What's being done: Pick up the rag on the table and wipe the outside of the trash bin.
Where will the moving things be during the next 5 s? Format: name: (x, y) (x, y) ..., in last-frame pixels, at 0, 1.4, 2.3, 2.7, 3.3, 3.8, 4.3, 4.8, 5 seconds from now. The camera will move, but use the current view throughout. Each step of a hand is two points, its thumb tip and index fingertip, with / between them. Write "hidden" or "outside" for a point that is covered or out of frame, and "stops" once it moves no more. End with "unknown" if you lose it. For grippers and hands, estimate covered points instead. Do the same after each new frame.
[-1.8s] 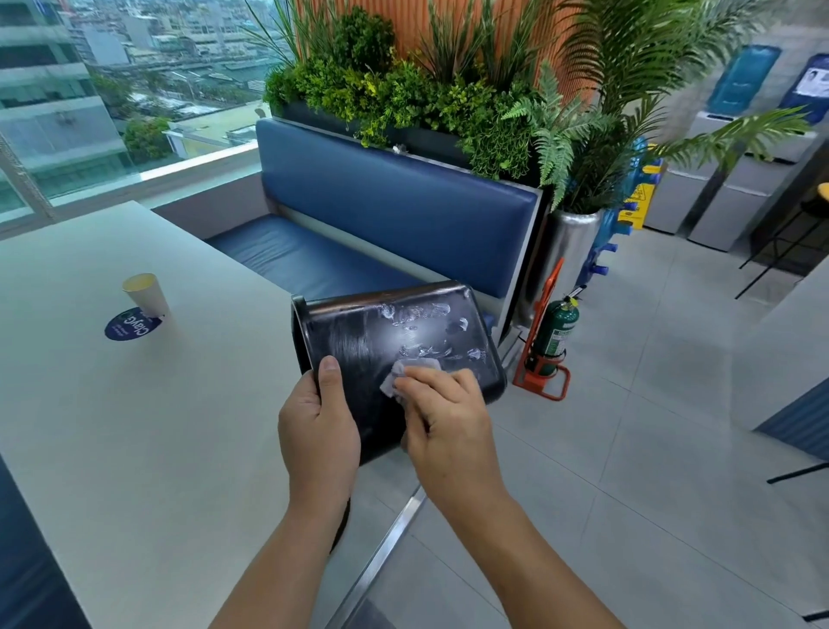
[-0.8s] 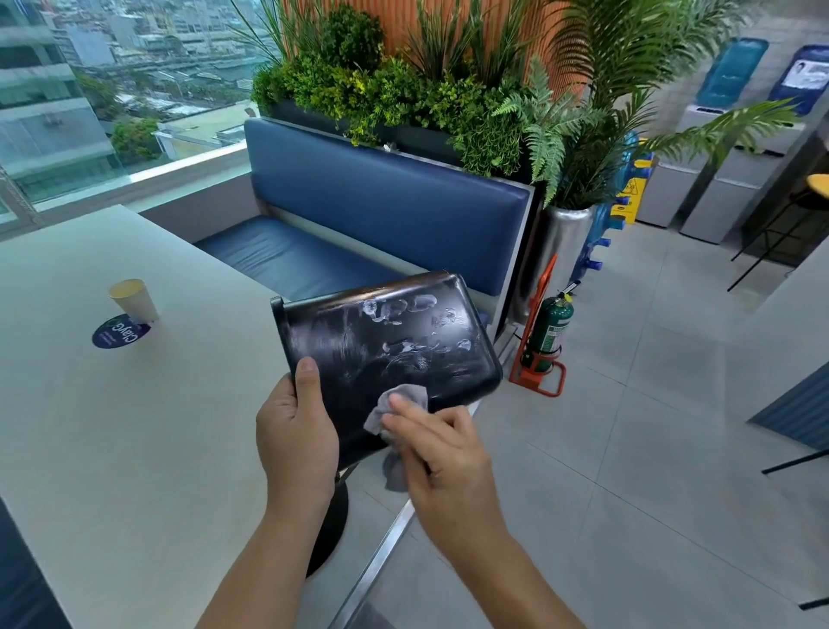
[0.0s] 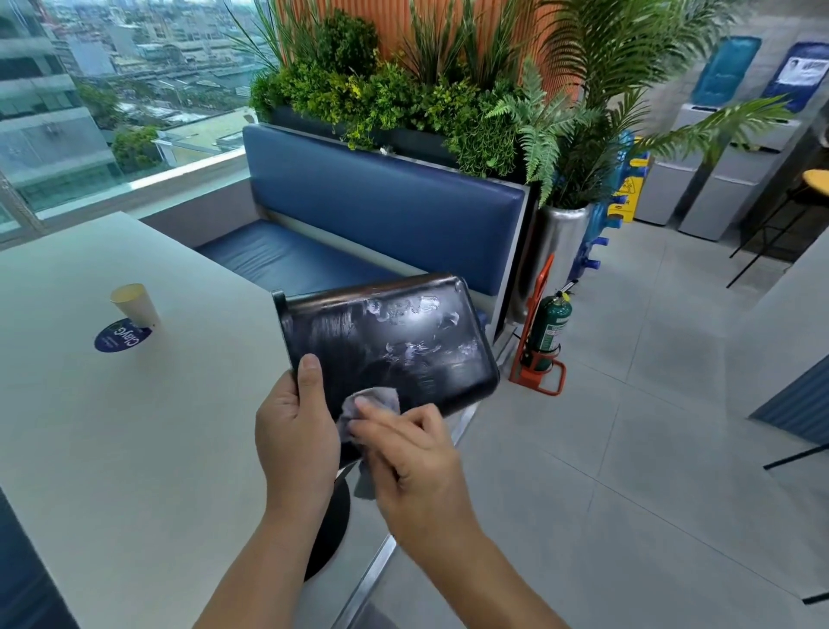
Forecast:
black plastic trash bin: (382, 362) (391, 365) (397, 372) (402, 372) (407, 373) (404, 376) (399, 372) (420, 382) (423, 383)
gray rag: (367, 412) (434, 384) (489, 375) (493, 367) (418, 409) (403, 420) (430, 414) (398, 375) (400, 398)
left hand: (305, 354)/(314, 410) (312, 356)/(320, 417) (326, 359)/(350, 380) (333, 358)/(358, 372) (338, 351)/(355, 387) (331, 362)/(344, 399) (328, 356)/(338, 397) (363, 376)/(371, 413) (366, 379)/(375, 416)
right hand: (372, 439)/(354, 417) (443, 397)/(430, 375) (486, 384)/(485, 359) (495, 377)/(494, 350) (437, 430)/(424, 394) (423, 434)/(409, 405) (450, 427)/(437, 398) (421, 384)/(406, 356) (420, 409)/(404, 382)

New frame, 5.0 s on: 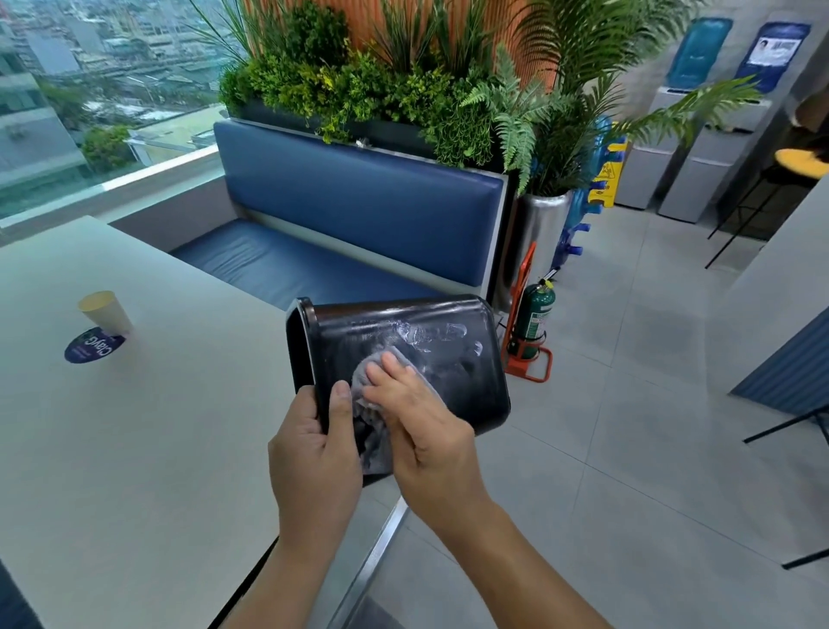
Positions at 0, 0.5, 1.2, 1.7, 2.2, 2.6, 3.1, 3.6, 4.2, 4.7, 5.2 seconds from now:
black plastic trash bin: (395, 383) (387, 386) (373, 372) (371, 371) (363, 373) (380, 368) (411, 346) (420, 369) (409, 363) (408, 372) (403, 389)
gray rag: (373, 398) (359, 376) (386, 335) (430, 339) (440, 344) (405, 379) (402, 354) (398, 377) (401, 338) (391, 344) (409, 343)
left hand: (336, 381)/(347, 419) (331, 388)/(339, 424) (315, 371)/(316, 420) (302, 362)/(316, 405) (290, 370)/(307, 409) (311, 358)/(315, 408) (350, 335)/(354, 376) (352, 350)/(372, 373) (354, 349)/(366, 389) (354, 358)/(364, 399) (367, 372)/(359, 416)
right hand: (394, 409)/(377, 382) (381, 381)/(361, 357) (407, 334)/(391, 308) (447, 331)/(437, 309) (457, 341)/(447, 312) (424, 382)/(410, 352) (401, 372)/(402, 336) (402, 374)/(397, 352) (399, 352)/(419, 300) (395, 358)/(409, 311) (420, 330)/(416, 302)

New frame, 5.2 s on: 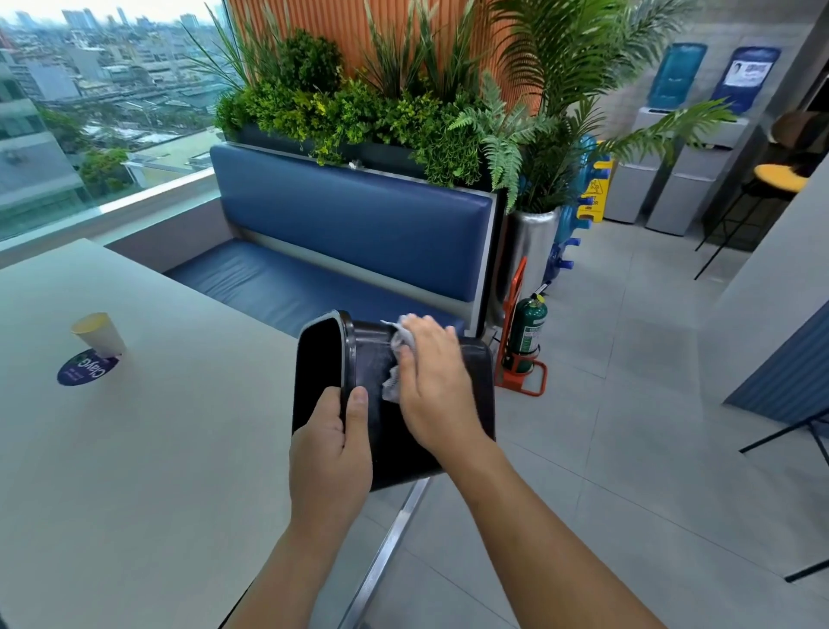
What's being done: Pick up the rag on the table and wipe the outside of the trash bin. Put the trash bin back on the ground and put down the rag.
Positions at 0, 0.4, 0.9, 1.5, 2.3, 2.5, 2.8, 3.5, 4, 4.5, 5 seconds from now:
black plastic trash bin: (391, 405) (386, 405) (389, 393) (394, 380) (374, 393) (390, 392) (382, 398) (376, 422) (393, 424) (427, 416) (462, 432)
gray rag: (398, 359) (346, 352) (445, 339) (360, 421) (428, 376) (362, 414) (450, 384) (450, 384) (423, 405) (458, 433) (528, 443)
left hand: (355, 389)/(348, 432) (336, 390)/(338, 429) (304, 376)/(313, 422) (325, 338)/(352, 357) (293, 354)/(311, 383) (315, 351)/(337, 382) (311, 352)/(324, 385) (368, 381)/(358, 406) (405, 401)/(400, 407) (372, 391)/(370, 378) (415, 454)/(418, 440)
right hand: (408, 346)/(404, 319) (353, 345)/(343, 316) (455, 334)/(452, 302) (370, 436)/(359, 384) (442, 385)/(437, 349) (387, 435)/(372, 391) (462, 382)/(454, 357) (462, 370)/(446, 351) (418, 402)/(416, 382) (455, 435)/(459, 426) (532, 440)/(529, 435)

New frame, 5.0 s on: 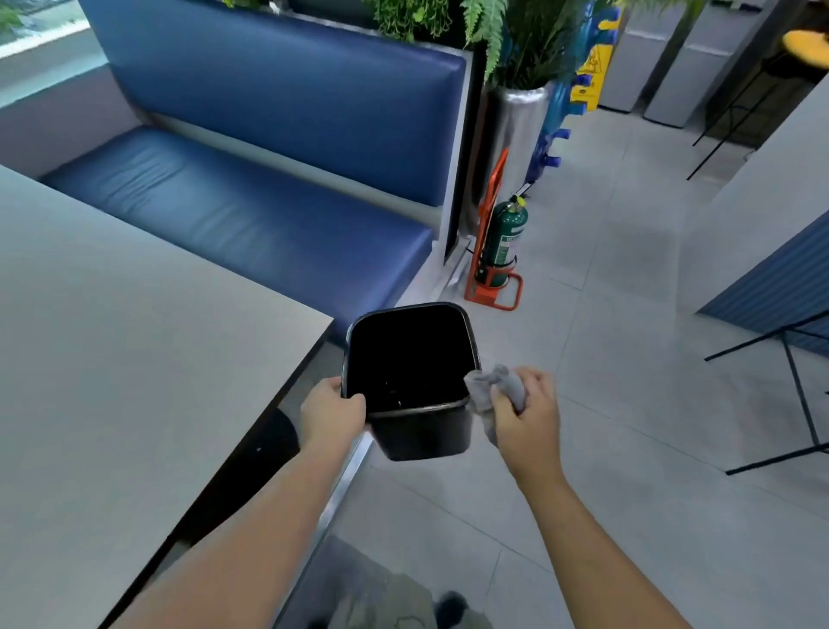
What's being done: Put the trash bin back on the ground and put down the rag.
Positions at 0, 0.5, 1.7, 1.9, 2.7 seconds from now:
black plastic trash bin: (412, 380) (432, 408) (430, 436) stops
gray rag: (494, 394) (472, 446) (436, 452) (416, 424) (216, 404)
left hand: (354, 406)/(358, 389) (386, 428)/(387, 411) (427, 439)/(420, 431) (420, 421)/(416, 410) (207, 403)/(179, 393)
right hand: (498, 389)/(495, 385) (467, 439)/(470, 439) (441, 433)/(439, 443) (421, 424)/(412, 424) (243, 400)/(248, 385)

